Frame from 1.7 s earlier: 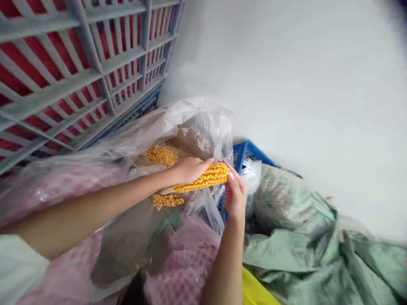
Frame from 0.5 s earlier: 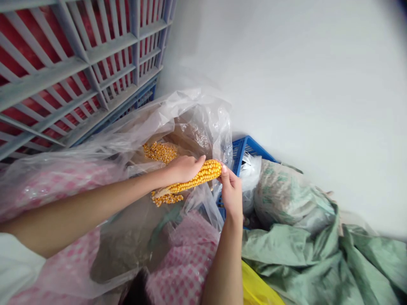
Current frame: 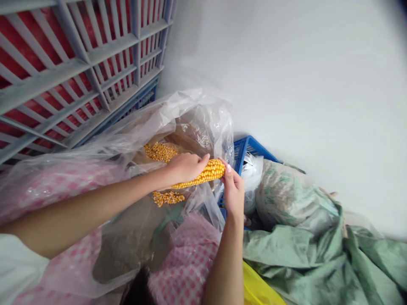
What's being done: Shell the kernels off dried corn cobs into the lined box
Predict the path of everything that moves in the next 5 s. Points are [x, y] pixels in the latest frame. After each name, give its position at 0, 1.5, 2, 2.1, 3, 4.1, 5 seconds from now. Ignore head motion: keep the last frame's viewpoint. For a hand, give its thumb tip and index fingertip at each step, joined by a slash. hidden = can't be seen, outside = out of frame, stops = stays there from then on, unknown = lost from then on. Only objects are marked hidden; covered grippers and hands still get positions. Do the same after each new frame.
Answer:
dried yellow corn cob: [199, 175] [203, 169] [204, 168] [204, 168] [203, 157] [197, 154] [197, 164]
left hand: [211, 155]/[198, 172] [211, 153]/[198, 166] [213, 152]/[199, 161] [214, 153]/[199, 160] unknown
right hand: [226, 168]/[218, 159] [228, 168]/[221, 158] [226, 170]/[225, 158] [227, 170]/[226, 159] [207, 162]/[195, 161] [206, 162]/[202, 164] [245, 169]/[239, 168]

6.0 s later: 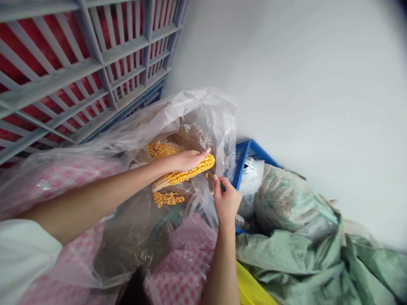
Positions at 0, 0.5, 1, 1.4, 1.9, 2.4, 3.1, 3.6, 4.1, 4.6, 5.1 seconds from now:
dried yellow corn cob: [188, 172] [189, 174] [193, 173] [197, 169] [196, 162] [195, 164] [194, 168] [194, 168] [189, 172] [198, 177] [197, 168]
green-handled screwdriver: [219, 183] [218, 181] [216, 178] [224, 164] [225, 164] [224, 163] [224, 165] [221, 163] [219, 170] [219, 166] [225, 165]
left hand: [211, 150]/[206, 166] [210, 150]/[203, 167] [207, 143]/[204, 163] [209, 134]/[213, 163] [209, 128]/[211, 156] [209, 128]/[210, 160] [211, 132]/[211, 163] [210, 134]/[210, 164] [211, 142]/[205, 164] [203, 146]/[211, 165] [209, 136]/[211, 161]
right hand: [216, 178]/[213, 184] [216, 174]/[212, 181] [216, 169]/[209, 174] [227, 166]/[217, 168] [228, 169]/[220, 171] [227, 167]/[218, 170] [226, 168]/[217, 175] [224, 167]/[215, 175] [221, 174]/[217, 182] [224, 166]/[213, 173] [229, 168]/[219, 174]

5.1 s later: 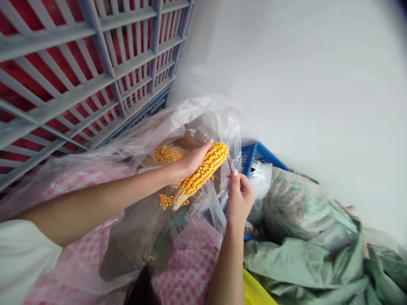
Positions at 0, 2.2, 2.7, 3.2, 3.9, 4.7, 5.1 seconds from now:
green-handled screwdriver: [231, 169] hidden [220, 164] [219, 170] [218, 167] [221, 170] [220, 170]
left hand: [214, 141]/[216, 166] [202, 144]/[211, 160] [205, 140]/[218, 158] [211, 142]/[210, 155] [210, 140]/[209, 162] [213, 143]/[212, 164] [213, 143]/[213, 165]
right hand: [235, 172]/[225, 178] [218, 171]/[212, 174] [220, 170]/[214, 168] [220, 175]/[213, 179] [219, 171]/[213, 179] [220, 175]/[215, 182] [221, 174]/[217, 182]

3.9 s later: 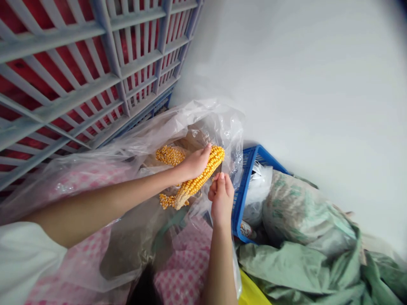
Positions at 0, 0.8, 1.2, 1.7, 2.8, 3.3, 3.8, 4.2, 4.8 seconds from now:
left hand: [214, 143]/[212, 164] [218, 146]/[215, 166] [217, 146]/[216, 167] [218, 147]/[217, 168] [218, 147]/[219, 169] [218, 148]/[219, 167] [218, 149]/[219, 171] stops
right hand: [222, 174]/[216, 182] [223, 178]/[218, 185] [224, 177]/[220, 185] [225, 179]/[218, 186] stops

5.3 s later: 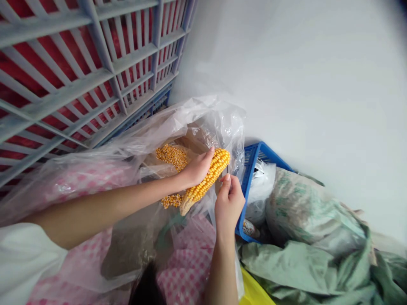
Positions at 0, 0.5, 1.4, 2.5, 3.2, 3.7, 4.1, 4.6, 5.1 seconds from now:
dried yellow corn cob: [207, 180] [207, 173] [195, 177] [204, 178] [193, 184] [198, 188] [203, 186] [205, 185] [204, 177]
green-handled screwdriver: [228, 172] [227, 172] [219, 183] [233, 175] [219, 184] [224, 181] [227, 181] [232, 174] [230, 173]
left hand: [216, 146]/[219, 166] [219, 142]/[220, 161] [222, 154]/[211, 171] [221, 148]/[221, 164] [219, 163]/[207, 174] [220, 160]/[215, 177] [217, 157]/[214, 172] [218, 156]/[220, 169] [219, 149]/[215, 162]
right hand: [228, 177]/[219, 184] [229, 178]/[219, 183] [221, 187]/[215, 194] [234, 182]/[227, 184] [220, 190]/[217, 194] [223, 183]/[218, 186] [226, 180]/[222, 182] [233, 175]/[226, 177] [233, 179]/[228, 180]

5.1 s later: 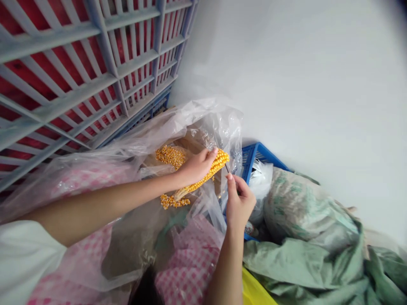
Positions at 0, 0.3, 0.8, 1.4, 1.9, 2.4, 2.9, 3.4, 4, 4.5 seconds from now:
dried yellow corn cob: [203, 175] [201, 180] [201, 181] [205, 179] [204, 177] [204, 177] [212, 168] [212, 172] [202, 191] [210, 163]
green-handled screwdriver: [228, 172] [225, 179] [230, 174] [229, 172] [230, 175] [230, 177] [228, 181] [224, 184] [228, 174] [226, 173]
left hand: [217, 148]/[213, 161] [219, 158]/[212, 168] [215, 153]/[214, 165] [223, 154]/[217, 162] [225, 157]/[213, 161] [226, 159]/[212, 160] [224, 169]/[211, 164] [221, 173]/[208, 169] [221, 165]/[213, 173] [221, 147]/[213, 152]
right hand: [231, 177]/[226, 178] [226, 181]/[222, 184] [229, 175]/[225, 177] [231, 178]/[225, 182] [232, 180]/[227, 184] [232, 182]/[228, 187] [228, 187]/[226, 193] [225, 185]/[222, 192] [228, 173]/[222, 179] [227, 177]/[224, 180]

